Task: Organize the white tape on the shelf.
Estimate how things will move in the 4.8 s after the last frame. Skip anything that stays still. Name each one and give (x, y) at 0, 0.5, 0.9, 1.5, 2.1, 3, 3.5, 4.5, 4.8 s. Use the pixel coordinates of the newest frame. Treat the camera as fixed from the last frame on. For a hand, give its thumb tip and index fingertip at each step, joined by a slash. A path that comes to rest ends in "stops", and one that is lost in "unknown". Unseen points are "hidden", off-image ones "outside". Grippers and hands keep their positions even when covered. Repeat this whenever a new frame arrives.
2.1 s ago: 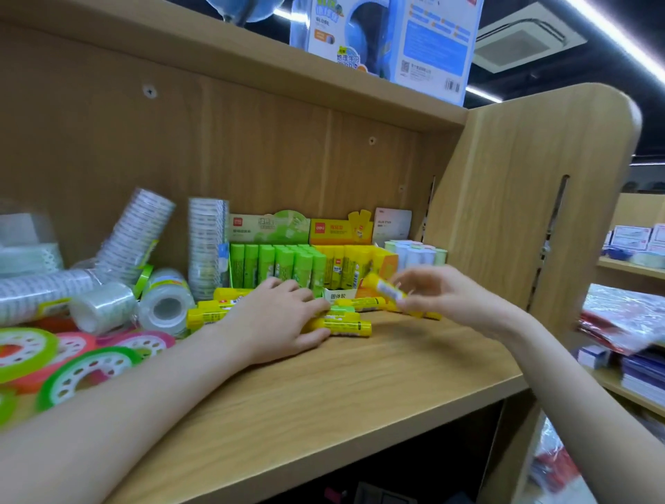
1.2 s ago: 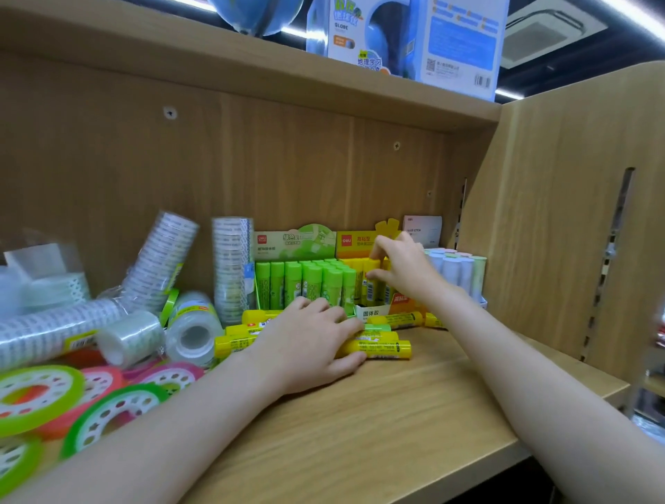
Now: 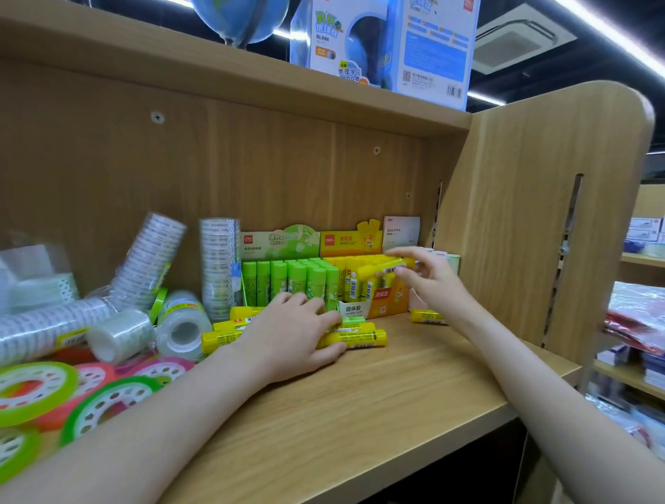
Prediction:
yellow glue stick: (390, 266) (373, 266) (383, 236) (376, 261) (373, 268) hidden hidden hidden hidden
yellow glue stick: (427, 316) (427, 316) (427, 316) (427, 316) (427, 316) (383, 270) (384, 274) hidden hidden
yellow glue stick: (355, 339) (355, 339) (355, 339) (355, 339) (355, 339) (355, 339) (355, 339) (372, 331) (377, 331)
yellow glue stick: (354, 328) (354, 328) (354, 328) (354, 328) (354, 328) (354, 328) (354, 328) (354, 328) (342, 334)
left hand: (353, 341)/(346, 313) (351, 338)/(345, 311) (351, 336)/(346, 309) (351, 338)/(345, 310) (350, 338)/(345, 311) (355, 340)/(345, 313) (350, 339)/(345, 311) (331, 347)/(342, 316) (336, 342)/(352, 313)
right hand: (394, 266)/(383, 250) (356, 262)/(357, 253) (385, 225)/(388, 216) (365, 265)/(373, 241) (368, 266)/(362, 254) (363, 264)/(362, 263) (372, 264)/(384, 255) (389, 327)/(381, 316) (387, 326)/(375, 315)

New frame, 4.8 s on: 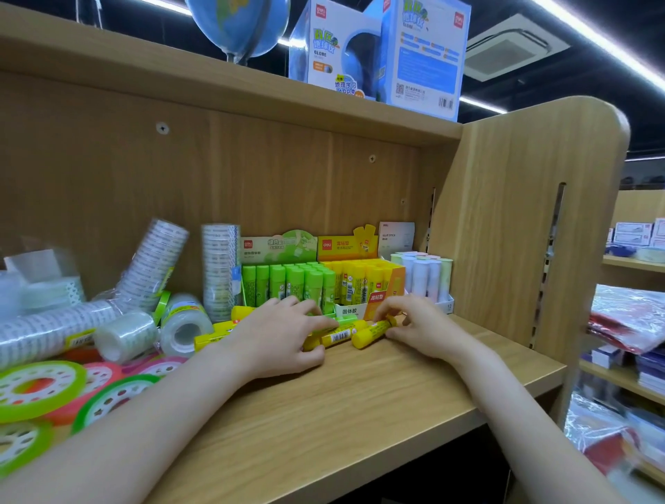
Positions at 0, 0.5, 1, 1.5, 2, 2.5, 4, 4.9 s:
yellow glue stick: (372, 333) (367, 261) (378, 278) hidden hidden hidden hidden hidden
yellow glue stick: (338, 335) (336, 333) (337, 333) (355, 331) (349, 269) (347, 285) hidden hidden
yellow glue stick: hidden hidden hidden (311, 341) (310, 342) (308, 342) (369, 257) (365, 279)
left hand: (332, 343)/(347, 315) (333, 344)/(339, 317) (334, 343)/(341, 314) (332, 343)/(330, 311) (332, 340)/(327, 310) (333, 340)/(330, 309) (320, 336)/(322, 320) (311, 326)/(317, 318)
right hand: (381, 327)/(370, 317) (363, 268)/(364, 237) (380, 267)/(367, 261) (370, 333)/(359, 322) (344, 259)/(350, 251) (348, 258)/(333, 258) (372, 265)/(380, 259) (340, 274)/(354, 264)

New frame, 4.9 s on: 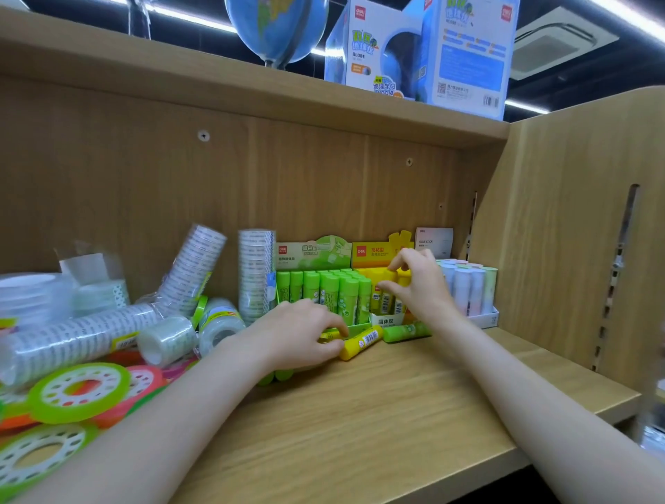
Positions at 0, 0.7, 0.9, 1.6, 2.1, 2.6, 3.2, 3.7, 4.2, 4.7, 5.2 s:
yellow glue stick: (361, 342) (361, 342) (361, 342) (361, 342) (361, 342) (361, 342) (361, 342) (369, 347) (404, 281) (385, 278) hidden
green glue stick: (406, 331) (406, 331) (416, 339) (356, 266) (374, 256) (364, 273) (348, 300) hidden hidden hidden hidden
left hand: (348, 337)/(353, 328) (342, 335)/(335, 315) (337, 337)/(305, 314) (338, 336)/(306, 326) (339, 336)/(306, 331) (338, 337)/(305, 329) (338, 336)/(303, 332) (339, 337)/(325, 321) (342, 337)/(327, 319) (341, 337)/(327, 321) (323, 304)/(322, 310)
right hand: (376, 282)/(391, 271) (441, 298)/(420, 290) (440, 340)/(415, 328) (368, 273)/(374, 266) (386, 260)/(393, 263) (359, 282)/(379, 248) (329, 283)/(332, 276) (387, 349)/(380, 339) (398, 284)/(406, 253) (371, 276)/(369, 268) (384, 274)/(370, 264)

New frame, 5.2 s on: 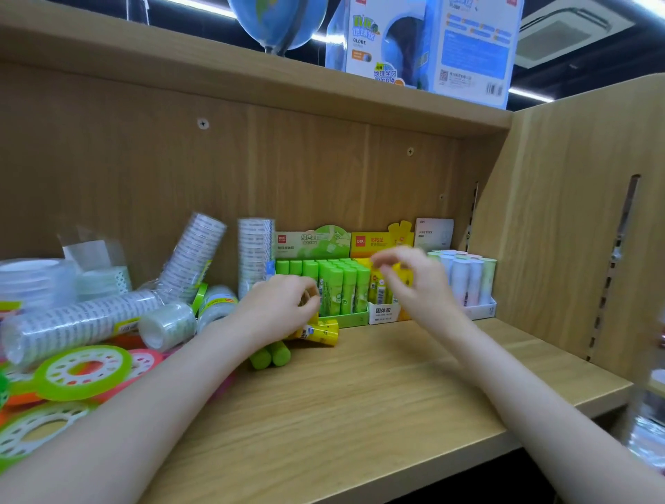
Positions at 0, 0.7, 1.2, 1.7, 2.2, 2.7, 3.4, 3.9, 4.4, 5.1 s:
yellow glue stick: (316, 335) (366, 316) (376, 279) (381, 287) hidden hidden hidden hidden hidden hidden
yellow glue stick: (324, 324) (324, 324) (324, 324) (324, 328) (367, 324) (384, 298) (402, 282) hidden hidden hidden
yellow glue stick: hidden hidden hidden hidden (308, 347) (308, 347) (308, 347) (311, 333) (374, 329) (375, 285)
left hand: (321, 292)/(319, 299) (318, 319)/(330, 320) (320, 317)/(330, 318) (322, 309)/(333, 304) (315, 317)/(327, 320) (325, 327)/(328, 331) (317, 327)/(330, 333) (297, 294)/(318, 297) (302, 304)/(320, 313) (304, 307)/(318, 315)
right hand: (381, 263)/(368, 254) (372, 321)/(366, 308) (370, 274)/(376, 259) (382, 274)/(375, 240) (360, 328)/(370, 315) (385, 291)/(382, 269) (390, 267)/(391, 264) (314, 342)/(317, 329) (376, 328)/(357, 307) (371, 265)/(374, 265)

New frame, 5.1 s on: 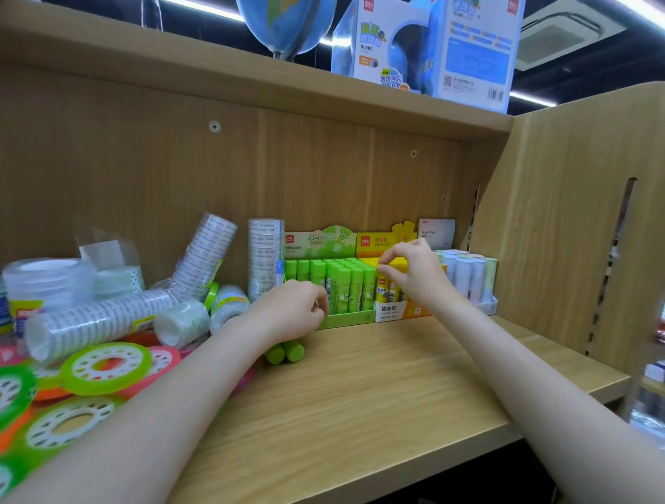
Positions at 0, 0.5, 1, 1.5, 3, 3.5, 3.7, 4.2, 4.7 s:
yellow glue stick: (279, 343) (279, 343) (279, 343) (267, 329) (288, 323) (399, 286) (444, 236) (440, 234) (431, 268)
green glue stick: (294, 351) (294, 351) (294, 351) (311, 335) hidden hidden hidden hidden hidden
left hand: (314, 306)/(327, 313) (316, 302)/(326, 310) (297, 264)/(300, 272) (282, 331)/(282, 311) (300, 319)/(300, 304) (323, 293)/(330, 276) (355, 280)/(361, 256) (368, 290)/(378, 254) (367, 292)/(378, 254)
right hand: (378, 264)/(380, 264) (428, 272)/(411, 240) (329, 337)/(323, 324) (316, 347)/(316, 323) (312, 335)/(305, 317) (390, 300)/(397, 251) (433, 253)/(449, 213) (442, 231)/(436, 209) (416, 253)/(420, 254)

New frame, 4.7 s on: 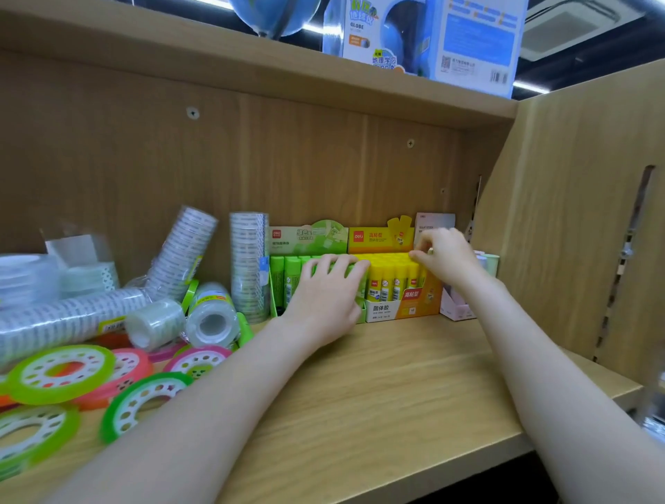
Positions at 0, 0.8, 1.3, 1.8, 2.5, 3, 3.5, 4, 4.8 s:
green glue stick: (244, 330) (244, 330) (239, 346) (331, 257) (318, 283) hidden hidden hidden hidden
green tape roll with white core: (148, 403) (148, 403) (148, 403) (148, 403) (148, 403) (148, 403) (108, 394) outside (40, 468)
pink tape roll with white core: (198, 363) (198, 363) (198, 363) (198, 363) (198, 363) (198, 363) (227, 371) (229, 383) hidden
sleeve of clear tape rolls with yellow label: (211, 316) (211, 316) (208, 329) (210, 325) (215, 319) (201, 299) (208, 329) (207, 314) (207, 314)
left hand: (356, 291)/(369, 250) (327, 279)/(334, 255) (249, 304)/(241, 304) (242, 298)/(247, 303) (241, 318)/(249, 304) (210, 284)/(223, 274) (221, 307)/(226, 297) (113, 306)/(123, 321) (146, 290)/(159, 307)
right hand: (411, 249)/(416, 250) (425, 263)/(404, 240) (250, 365)/(237, 352) (318, 263)/(317, 253) (306, 262)/(310, 254) (231, 348)/(201, 340) (250, 338)/(233, 330) (36, 470)/(46, 381) (145, 370)/(162, 342)

